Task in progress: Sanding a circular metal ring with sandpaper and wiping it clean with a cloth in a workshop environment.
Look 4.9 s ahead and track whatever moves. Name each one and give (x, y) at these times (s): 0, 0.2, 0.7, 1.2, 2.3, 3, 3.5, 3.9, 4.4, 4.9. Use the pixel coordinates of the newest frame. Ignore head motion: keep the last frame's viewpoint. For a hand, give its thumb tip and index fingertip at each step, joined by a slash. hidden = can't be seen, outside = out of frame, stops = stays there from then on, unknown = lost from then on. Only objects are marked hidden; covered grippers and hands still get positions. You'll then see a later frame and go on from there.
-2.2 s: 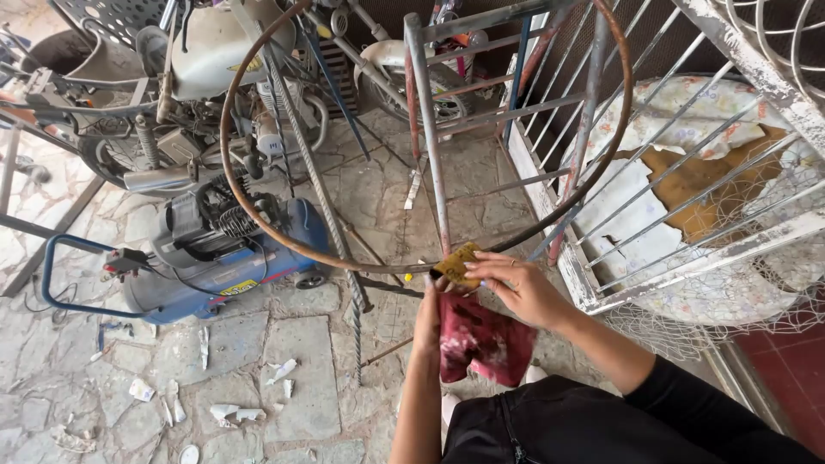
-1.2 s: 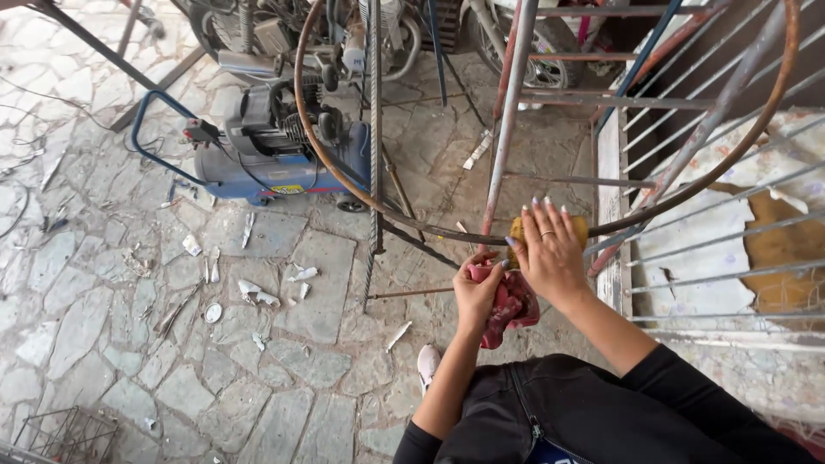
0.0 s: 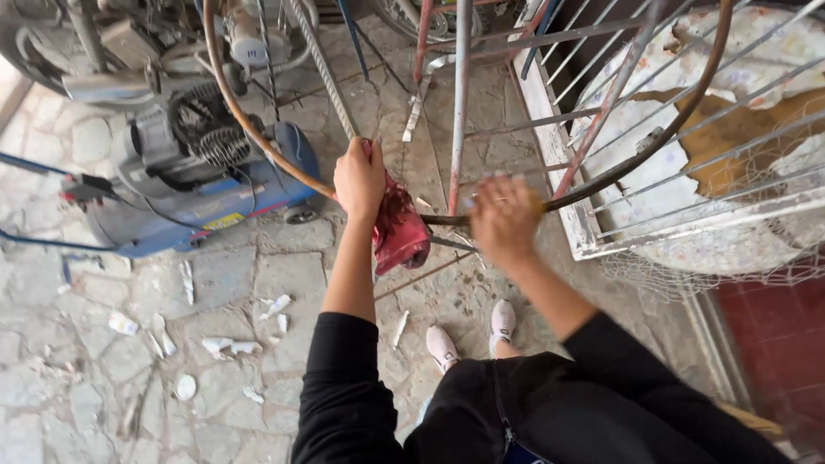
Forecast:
yellow-brown sandpaper: (513, 210) (567, 195) (489, 217) (520, 211) (459, 222) (591, 187) (510, 203) (538, 190) (582, 178) (551, 194)
left hand: (377, 143)/(368, 154) (377, 143)/(368, 155) (373, 143)/(364, 155) (368, 141)/(360, 153) (361, 140)/(354, 152) (370, 139)/(363, 155) (367, 138)/(360, 158) (368, 136)/(360, 157) (389, 148)/(386, 156) (402, 156)/(398, 158)
right hand: (471, 212)/(476, 194) (520, 186)/(527, 185) (456, 213)/(465, 214) (486, 208)/(502, 229) (430, 218)/(448, 229) (516, 195)/(542, 173) (485, 217)/(522, 179) (520, 193)/(564, 158) (587, 142)/(633, 135) (604, 179)/(598, 184)

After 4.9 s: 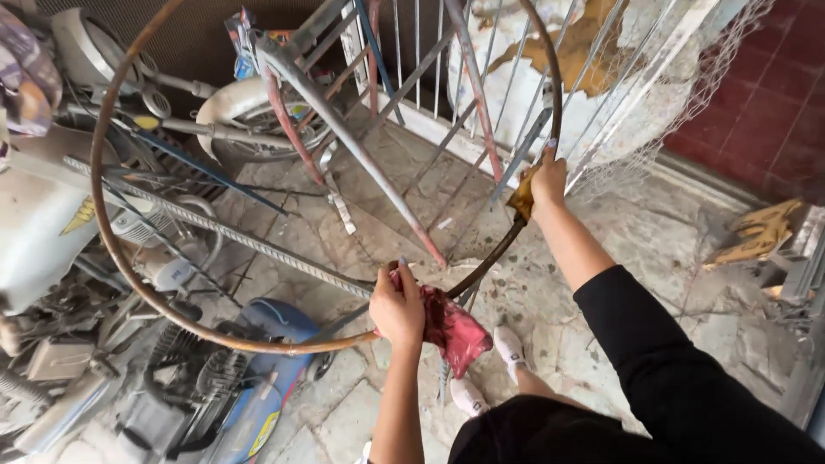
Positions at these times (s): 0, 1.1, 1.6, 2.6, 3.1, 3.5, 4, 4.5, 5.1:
yellow-brown sandpaper: (528, 191) (542, 165) (545, 142) (550, 137) (532, 191) (529, 210) (534, 194) (562, 119) (555, 123)
left hand: (404, 264)/(401, 267) (402, 262)/(406, 273) (401, 259)/(402, 275) (405, 263)/(405, 277) (406, 259)/(408, 281) (405, 258)/(409, 279) (403, 258)/(408, 283) (399, 263)/(404, 275) (400, 261)/(405, 286)
right hand: (558, 150)/(554, 157) (574, 120)/(543, 139) (558, 146)/(533, 162) (570, 121)/(543, 142) (558, 170)/(525, 189) (560, 164)/(534, 180) (563, 165)/(537, 186) (572, 99)/(549, 118) (576, 85)/(551, 109)

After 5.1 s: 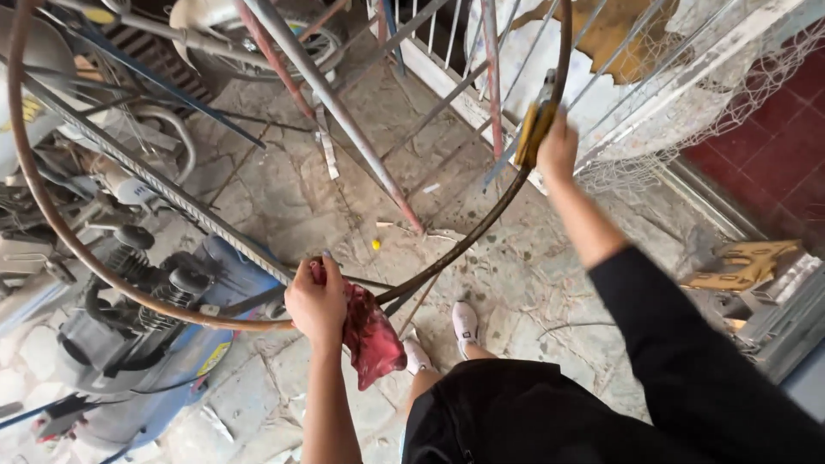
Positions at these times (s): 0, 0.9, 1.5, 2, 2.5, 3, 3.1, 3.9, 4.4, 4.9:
yellow-brown sandpaper: (534, 134) (511, 170) (539, 118) (477, 232) (428, 264) (384, 286) (382, 284) (412, 295) (402, 287) (422, 282)
stained red cloth: (370, 336) (365, 327) (364, 326) (362, 341) (362, 339) (365, 338) (366, 338) (326, 355) (343, 402) (405, 438)
left hand: (323, 258)/(322, 286) (324, 255)/(323, 278) (326, 259)/(323, 285) (327, 260)/(324, 283) (331, 262)/(327, 281) (334, 264)/(329, 281) (334, 266)/(330, 280) (260, 275)/(267, 281) (295, 422)/(303, 417) (383, 434)/(386, 429)
right hand: (567, 95)/(533, 116) (532, 155)/(530, 143) (547, 123)/(524, 139) (498, 211)/(467, 229) (451, 245)/(442, 237) (381, 281)/(380, 308) (425, 262)/(416, 280) (425, 294)/(435, 286) (388, 289)/(389, 266) (397, 272)/(430, 280)

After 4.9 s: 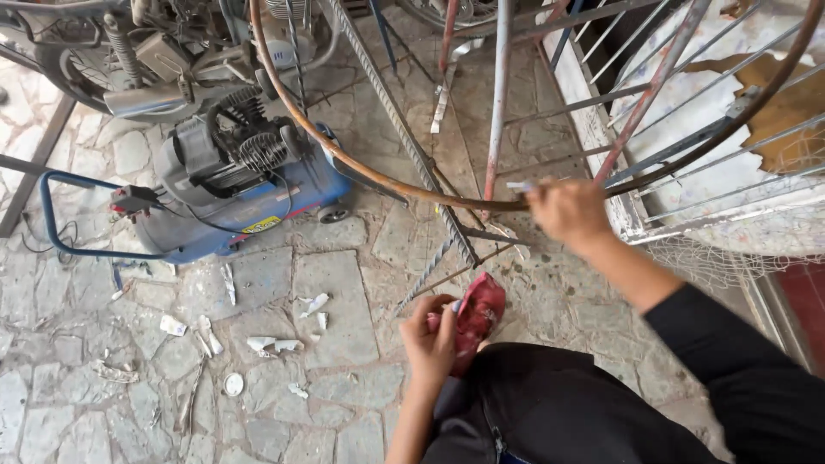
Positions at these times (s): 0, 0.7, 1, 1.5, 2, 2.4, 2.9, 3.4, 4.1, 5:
yellow-brown sandpaper: (552, 200) (582, 194) (591, 196) (535, 206) (494, 195) (545, 202) (490, 193) (551, 209) (590, 203) (568, 207)
stained red cloth: (474, 317) (427, 401) (504, 377) (529, 446) (471, 441) (439, 427) (418, 433) (414, 419) (410, 404) (412, 399)
left hand: (457, 305)/(460, 303) (393, 396)/(402, 393) (446, 381)/(458, 373) outside/(481, 449) outside/(438, 448) (388, 442)/(404, 429) (367, 438)/(386, 425) (360, 418)/(376, 406) (341, 413)/(367, 407) (346, 393)/(372, 390)
right hand: (537, 178)/(556, 204) (548, 199)/(534, 191) (573, 208)/(569, 194) (491, 215)/(490, 195) (502, 206)/(500, 186) (519, 210)/(519, 190) (487, 204)/(495, 198) (509, 210)/(515, 200) (595, 201)/(599, 178) (522, 246)/(556, 184)

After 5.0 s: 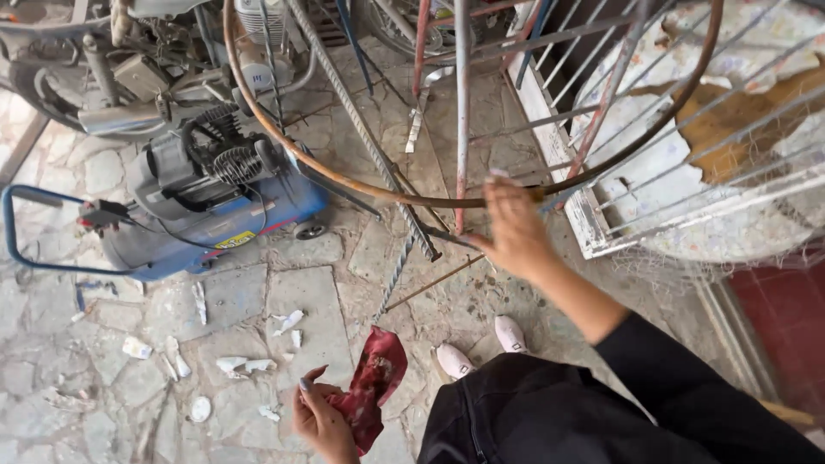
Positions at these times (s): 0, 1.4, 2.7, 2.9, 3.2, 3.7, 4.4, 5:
yellow-brown sandpaper: (516, 197) (454, 202) (457, 203) (497, 201) (478, 204) (500, 209) (510, 206) (460, 199)
stained red cloth: (370, 387) (371, 413) (429, 457) (438, 458) (447, 449) (492, 431) (511, 439) (491, 453)
left hand: (304, 380)/(331, 379) (309, 413)/(329, 398) outside/(384, 448) outside/(393, 455) outside/(407, 449) (434, 458)/(443, 434) outside/(467, 445) outside/(449, 463)
right hand: (474, 235)/(504, 177) (470, 210)/(460, 198) (458, 205)/(453, 204) (495, 206)/(490, 201) (485, 211)/(483, 203) (469, 207)/(462, 204) (485, 200)/(486, 182) (467, 193)/(468, 191)

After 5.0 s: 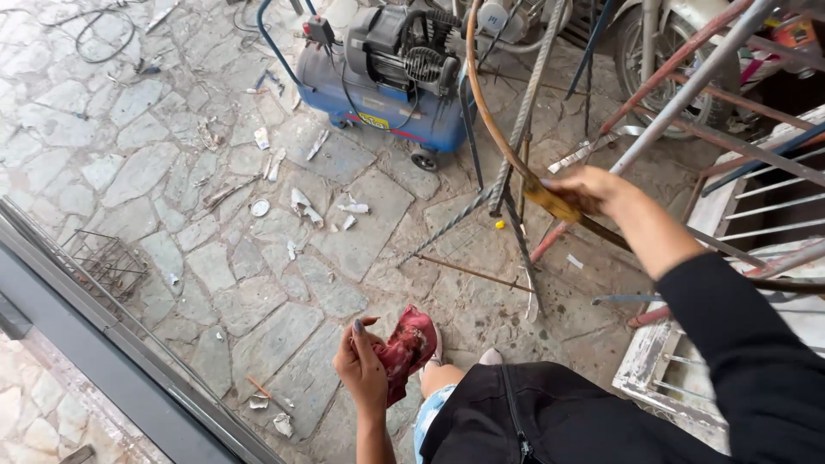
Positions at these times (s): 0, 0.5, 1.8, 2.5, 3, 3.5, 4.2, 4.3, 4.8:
yellow-brown sandpaper: (552, 201) (554, 212) (549, 202) (729, 297) (707, 276) (778, 292) (712, 279) (757, 290) (678, 267)
stained red cloth: (405, 351) (399, 346) (404, 346) (417, 362) (482, 323) (469, 342) (450, 328) (446, 322) (430, 284)
left hand: (355, 334)/(375, 329) (353, 317)/(373, 313) (360, 319)/(378, 313) (361, 329)/(384, 343) (423, 280)/(440, 294) (423, 290)/(438, 308) (408, 275)/(426, 283) (405, 268)/(424, 277) (398, 227)/(412, 245)
right hand: (561, 198)/(563, 202) (538, 201)/(543, 199) (565, 216)/(556, 206) (705, 300)/(713, 288) (666, 297)/(742, 262) (668, 307)/(738, 267) (671, 285)/(756, 260) (678, 281)/(760, 258) (649, 259)/(738, 262)

